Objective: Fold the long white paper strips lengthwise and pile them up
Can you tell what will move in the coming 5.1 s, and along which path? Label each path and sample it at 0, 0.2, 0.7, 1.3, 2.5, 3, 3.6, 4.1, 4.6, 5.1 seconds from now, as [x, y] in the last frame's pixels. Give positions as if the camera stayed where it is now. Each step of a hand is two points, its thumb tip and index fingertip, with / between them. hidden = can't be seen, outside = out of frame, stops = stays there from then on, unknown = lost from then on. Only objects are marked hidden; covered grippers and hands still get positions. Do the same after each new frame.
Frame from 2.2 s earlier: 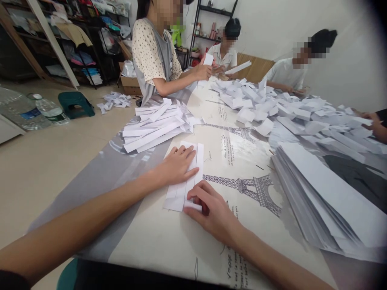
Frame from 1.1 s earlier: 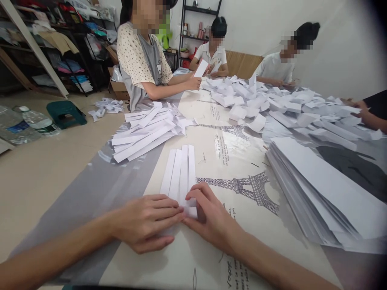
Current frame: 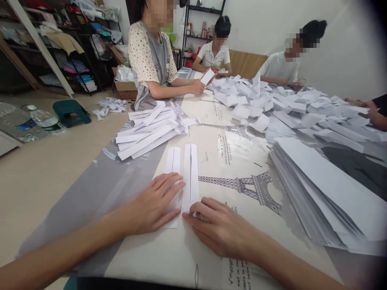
folded white paper strip: [190, 180] [187, 180] [185, 181] [185, 181] [188, 185] [189, 182] [223, 176] hidden hidden hidden
long white paper sheet: [331, 185] [331, 185] [331, 185] [331, 185] [331, 185] [331, 185] [331, 185] [331, 185] [335, 178] [333, 178]
left hand: [179, 210]/[187, 190] [178, 208]/[186, 179] [178, 206]/[184, 179] [179, 207]/[185, 179] [194, 172]/[187, 149] [195, 175]/[188, 150] [189, 172]/[203, 158] [137, 136]/[136, 123] [176, 160]/[182, 149] [178, 166]/[183, 158]
right hand: [197, 224]/[186, 222] [196, 228]/[181, 223] [194, 232]/[178, 226] [195, 234]/[178, 228] [192, 225]/[181, 222] [199, 211]/[194, 211] [260, 178]/[264, 186] [299, 166]/[301, 159] [297, 169]/[297, 169] [305, 169]/[298, 174]

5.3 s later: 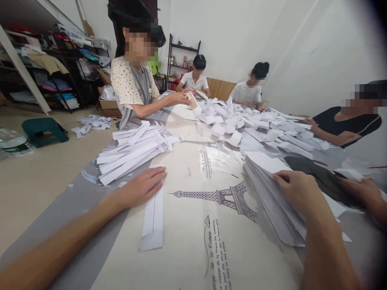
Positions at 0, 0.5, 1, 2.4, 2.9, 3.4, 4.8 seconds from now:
long white paper sheet: [287, 185] [288, 179] [288, 164] [188, 219] [182, 202] [176, 193] [178, 204]
left hand: [162, 184]/[168, 176] [162, 184]/[168, 176] [162, 183]/[168, 177] [173, 176]/[171, 193] [183, 192]/[176, 202] [155, 163]/[172, 175] [165, 168]/[161, 174]
right hand: [276, 178]/[273, 181] [268, 181]/[269, 184] [293, 163]/[295, 163] [193, 191]/[177, 193] [195, 186]/[178, 202] [181, 209]/[178, 181] [187, 203]/[183, 190]

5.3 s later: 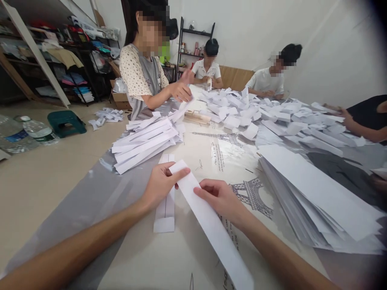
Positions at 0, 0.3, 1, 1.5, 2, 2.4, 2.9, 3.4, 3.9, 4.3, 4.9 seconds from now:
long white paper sheet: [207, 216] [211, 212] [200, 215] [194, 215] stops
left hand: [189, 169]/[183, 178] [186, 166]/[185, 171] [181, 164]/[175, 173] [177, 167]/[171, 169] [177, 166]/[170, 170] [177, 165]/[173, 169] [177, 166]/[172, 170] [176, 165]/[173, 163] [183, 178]/[182, 176] [185, 185]/[186, 172] [184, 187]/[188, 172]
right hand: [196, 186]/[197, 195] [199, 184]/[200, 195] [196, 190]/[194, 175] [194, 202]/[181, 194] [193, 202]/[180, 194] [193, 202]/[180, 194] [193, 202]/[181, 194] [191, 203]/[180, 194] [191, 206]/[179, 194] [192, 220]/[181, 203] outside/[185, 253]

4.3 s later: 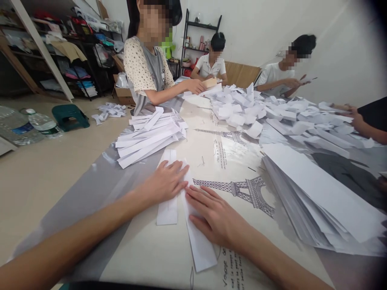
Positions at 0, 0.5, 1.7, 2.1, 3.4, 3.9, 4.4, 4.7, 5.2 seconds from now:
folded white paper strip with end tab: [167, 205] [167, 205] [167, 205] [167, 205] [167, 205] [167, 205] [170, 181] [171, 183] [170, 196]
long white paper sheet: [195, 212] [193, 211] [193, 213] [194, 212] [197, 222] [197, 218] [193, 218] [199, 218] [231, 190]
left hand: [187, 181]/[188, 168] [186, 183]/[190, 168] [193, 191]/[191, 167] [198, 185]/[190, 162] [190, 177]/[197, 178] [190, 207]/[187, 208] [188, 207]/[187, 210] [194, 201]/[190, 208] [168, 157]/[167, 161]
right hand: [193, 215]/[182, 198] [193, 287]/[185, 247] outside/[203, 266] outside/[205, 274] [210, 220]/[237, 233] [208, 209]/[205, 207] [208, 207]/[207, 210] [207, 208]/[209, 214] [236, 183]/[239, 191]

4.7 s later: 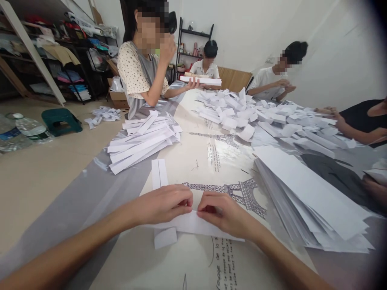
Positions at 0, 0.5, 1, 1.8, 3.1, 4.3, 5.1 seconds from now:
folded white paper strip with end tab: [162, 189] [161, 202] [166, 199] [167, 211] stops
long white paper sheet: [192, 223] [223, 194] [204, 199] [201, 193] [203, 196] [198, 198] [198, 197]
left hand: [187, 206]/[183, 213] [161, 162]/[160, 166] [191, 199]/[192, 194] [197, 212]/[193, 190] [188, 187]/[189, 182] [186, 187]/[190, 179] [186, 188]/[190, 179]
right hand: [201, 213]/[202, 219] [229, 187]/[231, 194] [205, 200]/[206, 197] [214, 198]/[210, 195] [203, 199]/[190, 186] [200, 208]/[190, 188] [201, 207]/[189, 191]

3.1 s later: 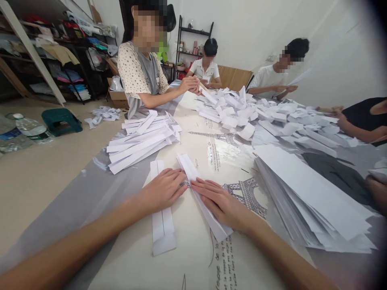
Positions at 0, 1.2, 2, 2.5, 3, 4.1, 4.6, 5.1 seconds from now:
left hand: [187, 186]/[188, 182] [185, 186]/[190, 178] [185, 188]/[189, 179] [185, 189]/[189, 179] [189, 185]/[188, 182] [186, 179]/[187, 168] stops
right hand: [203, 198]/[190, 186] [199, 207]/[189, 187] [200, 206]/[188, 190] [200, 207]/[188, 191] [200, 206]/[187, 192] [200, 207]/[186, 190] [201, 206]/[187, 191] [203, 225]/[190, 195]

